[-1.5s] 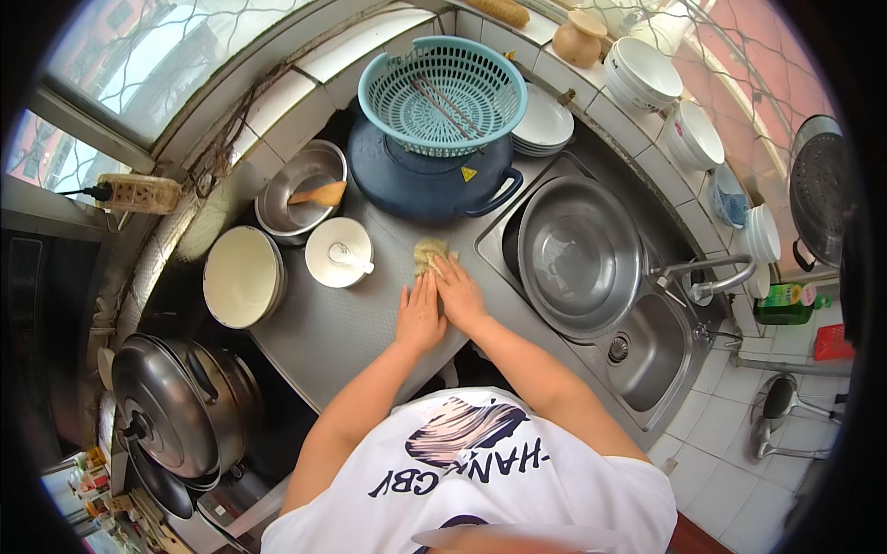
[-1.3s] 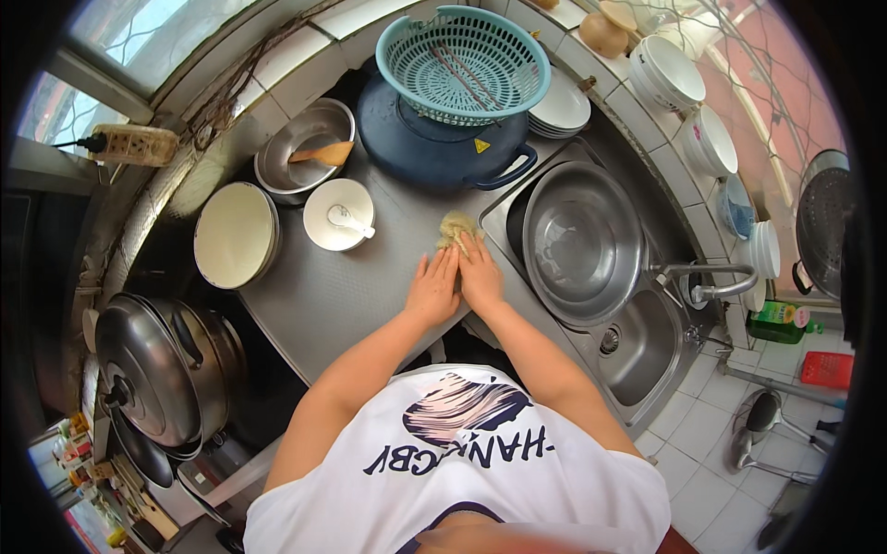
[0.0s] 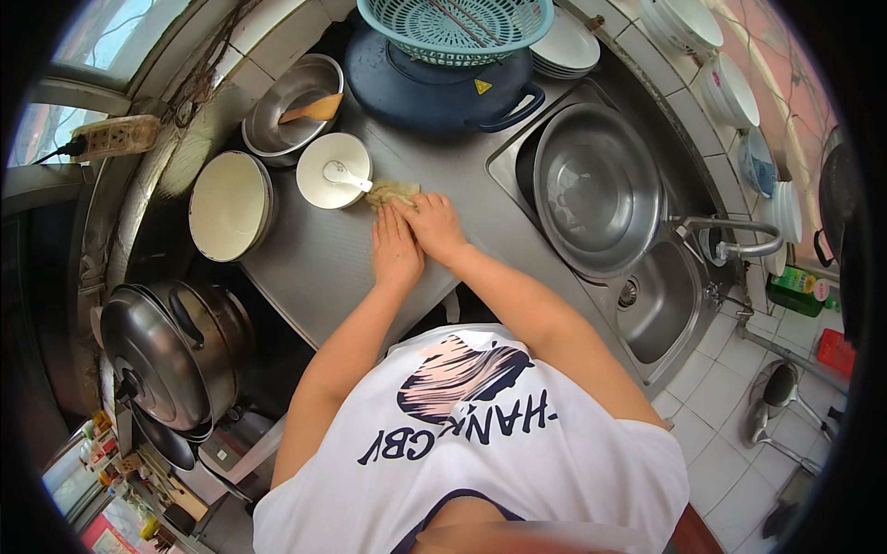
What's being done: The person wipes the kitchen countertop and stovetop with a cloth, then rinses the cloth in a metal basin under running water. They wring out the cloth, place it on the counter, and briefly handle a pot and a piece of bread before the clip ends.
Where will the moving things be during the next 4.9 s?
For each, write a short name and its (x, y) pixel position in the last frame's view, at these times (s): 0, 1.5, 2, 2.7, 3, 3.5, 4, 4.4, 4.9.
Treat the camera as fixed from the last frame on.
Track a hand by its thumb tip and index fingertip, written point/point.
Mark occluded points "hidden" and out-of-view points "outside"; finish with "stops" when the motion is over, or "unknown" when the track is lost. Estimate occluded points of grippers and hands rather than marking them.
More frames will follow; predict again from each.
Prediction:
yellow-green cloth: (392, 195) (391, 263) (468, 215) (479, 196) (371, 272) (370, 300) (437, 230) (533, 247) (599, 294)
left hand: (417, 237)/(394, 205) (388, 300)/(382, 280) (455, 241)/(460, 220) (461, 223)/(468, 201) (365, 303)/(358, 282) (376, 336)/(365, 316) (441, 266)/(443, 241) (524, 282)/(534, 261) (587, 315)/(601, 302)
right hand: (410, 217)/(395, 198) (408, 301)/(386, 287) (476, 255)/(460, 229) (476, 240)/(468, 209) (387, 314)/(366, 291) (386, 335)/(368, 324) (453, 267)/(442, 247) (536, 287)/(530, 265) (593, 329)/(599, 309)

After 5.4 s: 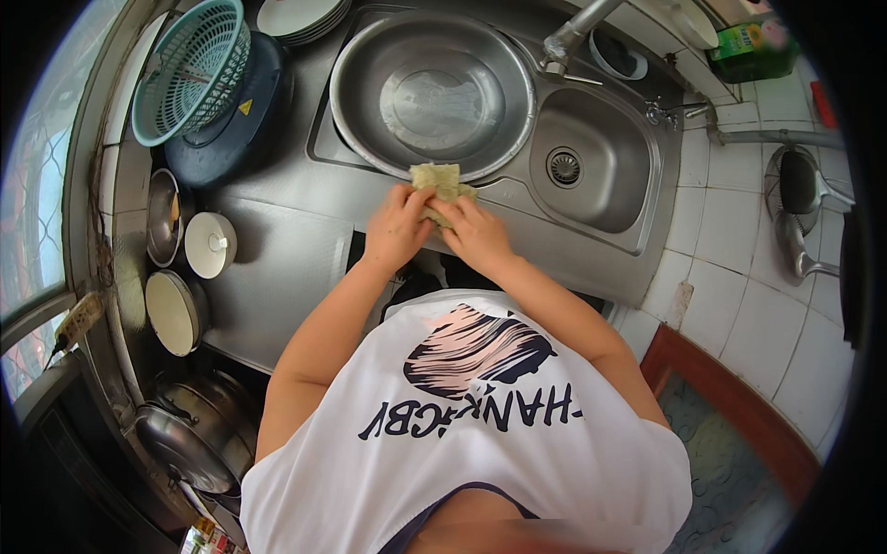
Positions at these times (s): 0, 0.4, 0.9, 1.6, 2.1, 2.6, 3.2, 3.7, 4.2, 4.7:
yellow-green cloth: (438, 187) (293, 298) (294, 335) (322, 233) (283, 356) (276, 402) (269, 372) (225, 349) (236, 352) (247, 354)
left hand: (425, 221)/(430, 193) (303, 327)/(282, 308) (310, 359)/(292, 348) (327, 260)/(316, 243) (298, 364)/(279, 361) (297, 402)/(278, 408) (317, 381)/(287, 377) (268, 349)/(237, 357) (261, 349)/(243, 357) (289, 365)/(268, 369)
right hand: (447, 230)/(433, 202) (321, 320)/(298, 315) (317, 347)/(300, 346) (354, 252)/(325, 240) (305, 339)/(283, 348) (262, 379)/(248, 397) (293, 378)/(271, 380) (239, 356)/(226, 355) (221, 365)/(206, 356) (255, 373)/(237, 367)

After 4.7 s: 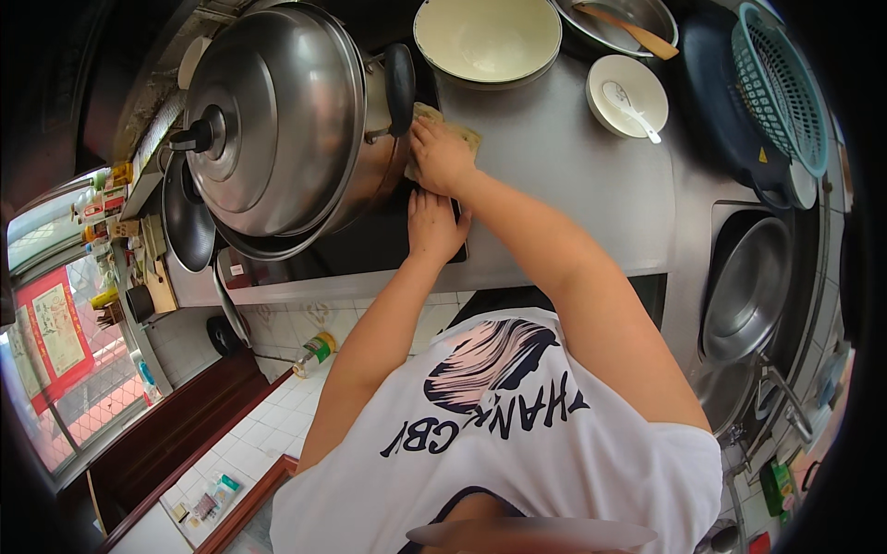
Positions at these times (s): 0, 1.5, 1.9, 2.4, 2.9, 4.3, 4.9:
yellow-green cloth: (441, 143) hidden (423, 136) (457, 184) (435, 141) (442, 233) (435, 194)
left hand: (466, 212)/(443, 183) (479, 182)/(456, 143) (477, 182)/(455, 144) (482, 259)/(464, 223) (472, 209)/(446, 167) (469, 300)/(443, 267) (457, 251)/(422, 222)
right hand: (419, 162)/(411, 132) (430, 115)/(427, 97) (431, 115)/(429, 96) (442, 196)/(435, 169) (428, 140)/(424, 118) (429, 252)/(412, 230) (415, 203)/(403, 187)

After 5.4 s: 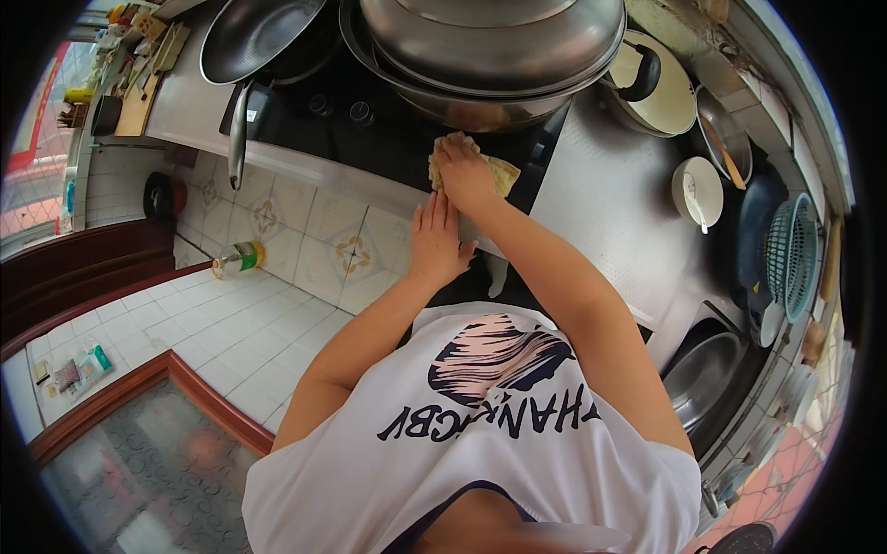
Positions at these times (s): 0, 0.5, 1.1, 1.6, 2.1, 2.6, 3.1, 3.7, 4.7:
yellow-green cloth: (473, 168) (468, 154) (491, 168) (496, 154) (499, 157) (491, 167) (445, 149) (496, 176) (544, 136)
left hand: (472, 242)/(452, 200) (478, 220)/(462, 178) (500, 239)/(492, 194) (502, 223)/(496, 182) (506, 224)/(500, 183) (499, 234)/(490, 193) (462, 192)/(447, 155) (501, 252)/(491, 203) (544, 208)/(535, 158)
right hand: (446, 162)/(441, 144) (452, 157)/(453, 134) (489, 169)/(487, 146) (492, 163)/(491, 145) (495, 163)/(490, 142) (474, 183)/(467, 164) (429, 150)/(431, 131) (485, 198)/(497, 169) (539, 148)/(551, 130)

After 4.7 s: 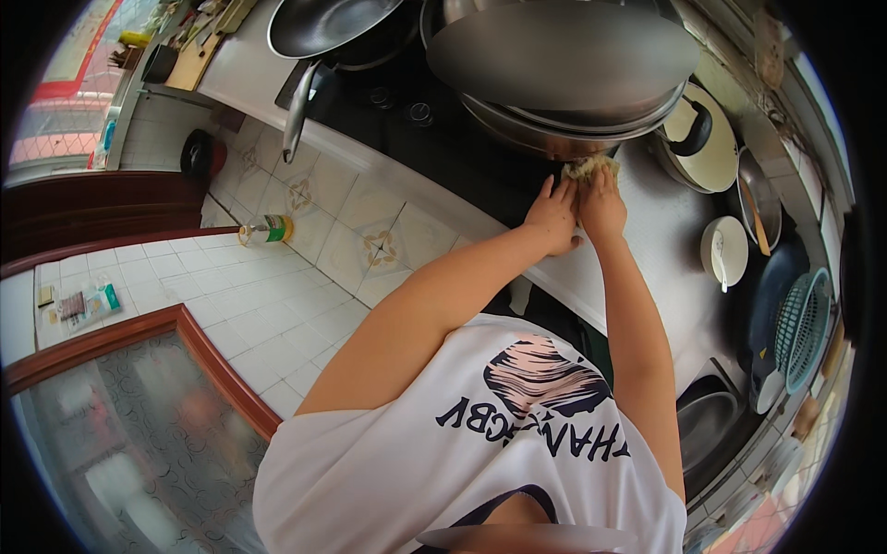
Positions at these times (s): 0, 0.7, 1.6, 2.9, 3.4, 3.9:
yellow-green cloth: (590, 170) (562, 233) (629, 371) (674, 439) (667, 422) (667, 426)
left hand: (578, 240)/(579, 190) (541, 301)/(549, 256) (598, 398)/(626, 372) (690, 404)/(709, 403) (634, 436)/(644, 428) (638, 432)/(640, 422)
right hand: (584, 182)/(598, 167) (557, 250)/(569, 230) (638, 374)/(647, 369) (641, 476)/(640, 472) (636, 513)/(640, 515) (636, 455)/(651, 449)

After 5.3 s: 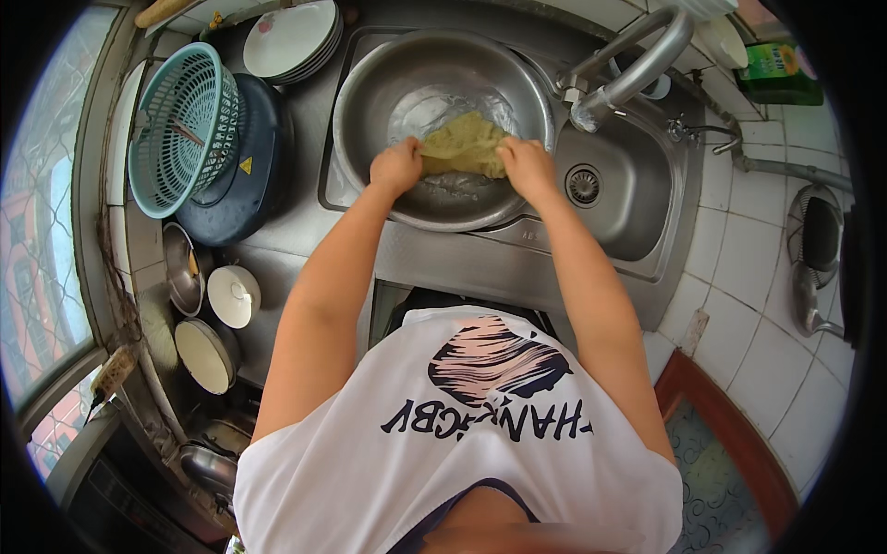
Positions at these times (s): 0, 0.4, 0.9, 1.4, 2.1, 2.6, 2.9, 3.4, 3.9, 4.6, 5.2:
yellow-green cloth: (462, 147) (476, 96) (458, 136) (479, 88) (493, 115) (552, 155) (584, 149) (550, 159) (505, 153) (501, 142) (475, 149)
left hand: (416, 153)/(416, 149) (415, 83)/(415, 77) (443, 190)/(440, 183) (418, 71)/(417, 66) (451, 91)/(454, 86) (390, 105)/(362, 85) (347, 143)/(318, 134) (519, 178)/(512, 149) (496, 144)/(502, 124) (508, 174)/(499, 154) (469, 173)/(456, 156)
right hand: (501, 150)/(503, 150) (545, 91)/(545, 86) (489, 175)/(490, 173) (558, 84)/(561, 76) (560, 105)/(558, 91) (575, 151)/(573, 137) (614, 155)/(607, 142) (584, 161)/(571, 150) (532, 146)/(507, 152) (501, 123)/(503, 122) (495, 134)/(499, 127)

